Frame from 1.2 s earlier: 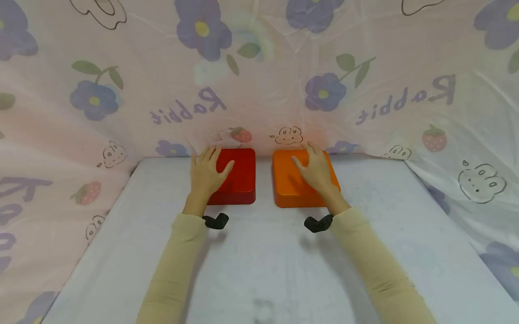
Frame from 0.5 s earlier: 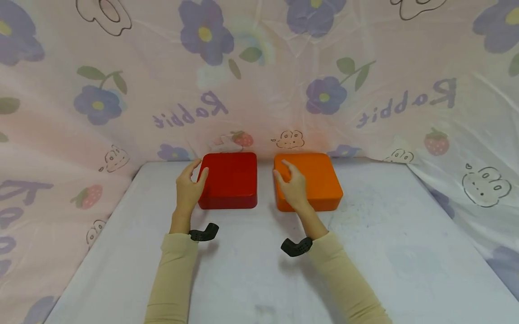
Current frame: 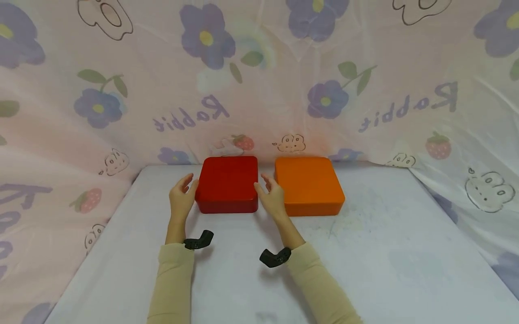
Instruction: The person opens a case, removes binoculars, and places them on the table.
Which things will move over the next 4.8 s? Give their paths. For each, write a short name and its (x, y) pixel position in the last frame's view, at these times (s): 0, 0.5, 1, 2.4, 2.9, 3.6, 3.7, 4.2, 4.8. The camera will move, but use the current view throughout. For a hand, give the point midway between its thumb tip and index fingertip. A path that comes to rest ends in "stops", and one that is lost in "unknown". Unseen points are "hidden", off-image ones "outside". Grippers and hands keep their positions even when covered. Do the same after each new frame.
right hand: (260, 180) (258, 186) (257, 190) (258, 189) (259, 184) (256, 183) (256, 183) (252, 184) (252, 184)

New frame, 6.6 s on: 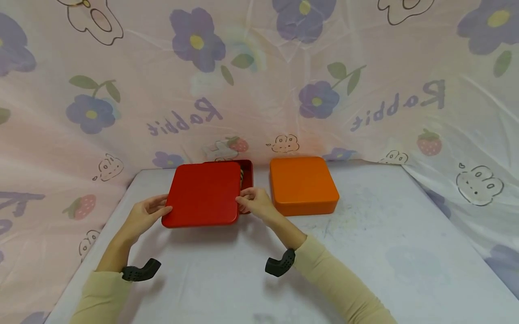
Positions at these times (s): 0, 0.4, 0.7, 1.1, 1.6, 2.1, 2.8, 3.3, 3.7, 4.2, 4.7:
red square case lid: (203, 193) (199, 199) (195, 202) (188, 210) (180, 218) (176, 222) (169, 229) (165, 236) (162, 239) (155, 243) (152, 247)
left hand: (170, 201) (165, 206) (160, 208) (151, 214) (143, 222) (139, 225) (131, 228) (127, 235) (124, 238) (116, 245) (113, 248)
right hand: (238, 199) (235, 204) (232, 208) (224, 218) (217, 225) (214, 231) (208, 239) (204, 244) (201, 246) (195, 250) (190, 253)

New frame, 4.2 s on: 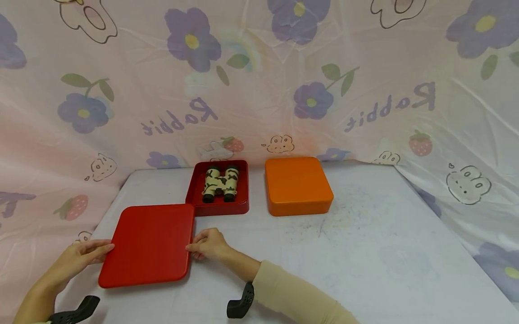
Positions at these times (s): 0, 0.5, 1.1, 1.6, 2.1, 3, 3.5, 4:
red square case lid: (149, 244) (146, 247) (140, 250) (139, 253) stops
left hand: (109, 246) (106, 249) (102, 253) stops
right hand: (189, 250) (184, 254) (178, 252) (175, 256) stops

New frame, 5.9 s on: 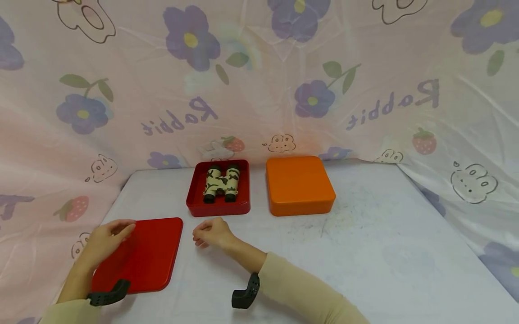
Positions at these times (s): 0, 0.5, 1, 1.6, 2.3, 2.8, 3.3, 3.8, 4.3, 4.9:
left hand: (134, 226) (148, 217) (162, 207) (185, 193) (196, 187) (200, 182) (204, 176) (204, 176) (206, 176) (208, 178)
right hand: (193, 236) (199, 222) (207, 209) (222, 192) (230, 184) (234, 182) stops

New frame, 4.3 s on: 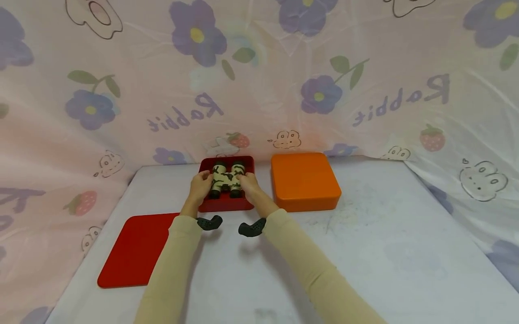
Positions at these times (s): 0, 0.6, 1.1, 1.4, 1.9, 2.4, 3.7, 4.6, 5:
camouflage binoculars: (227, 180) (227, 180) (227, 180) (227, 180) (227, 178) (227, 174) stops

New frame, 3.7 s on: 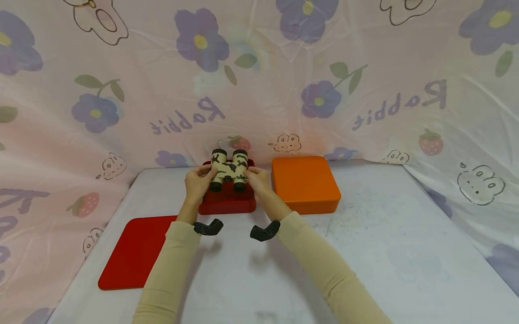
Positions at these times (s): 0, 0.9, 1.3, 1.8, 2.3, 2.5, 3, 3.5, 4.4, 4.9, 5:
camouflage binoculars: (229, 170) (229, 172) (228, 174) (227, 177) (224, 182) (224, 184) (223, 189) (222, 195) (222, 207) (221, 214) (222, 215)
left hand: (215, 167) (213, 168) (212, 169) (210, 172) (208, 177) (207, 180) (205, 186) (204, 191) (203, 203) (203, 210) (204, 211)
right hand: (247, 169) (246, 172) (247, 173) (246, 175) (244, 180) (243, 183) (242, 187) (241, 193) (242, 205) (242, 213) (242, 214)

